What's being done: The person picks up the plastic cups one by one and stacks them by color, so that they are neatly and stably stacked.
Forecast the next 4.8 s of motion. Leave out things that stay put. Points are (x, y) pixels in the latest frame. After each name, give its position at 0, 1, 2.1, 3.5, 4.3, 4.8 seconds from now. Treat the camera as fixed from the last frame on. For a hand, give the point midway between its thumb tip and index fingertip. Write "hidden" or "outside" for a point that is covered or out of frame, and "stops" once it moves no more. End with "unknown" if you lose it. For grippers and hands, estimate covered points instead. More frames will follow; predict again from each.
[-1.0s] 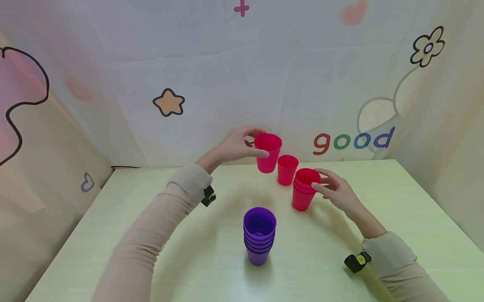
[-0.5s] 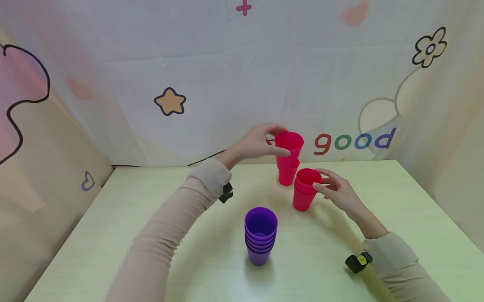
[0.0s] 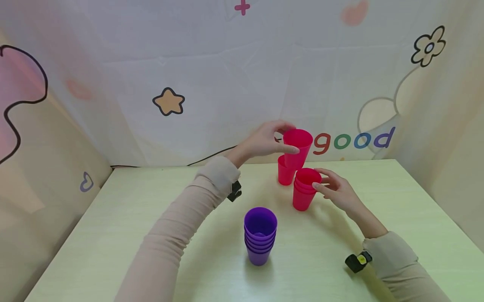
red plastic cup: (296, 148) (308, 160) (308, 177) stops
left hand: (296, 141) (306, 154) (305, 169) (280, 160) (285, 163) (279, 160)

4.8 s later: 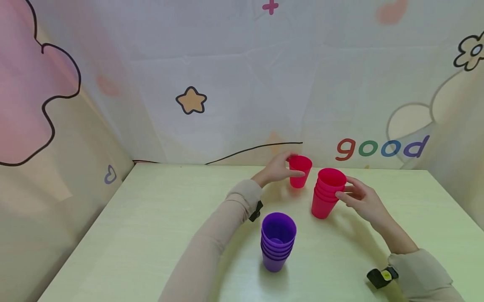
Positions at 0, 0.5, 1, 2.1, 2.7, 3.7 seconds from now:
red plastic cup: (299, 171) (298, 171) (299, 166) (317, 154) (331, 158) hidden
left hand: (300, 164) (298, 164) (299, 158) (315, 146) (328, 151) unknown

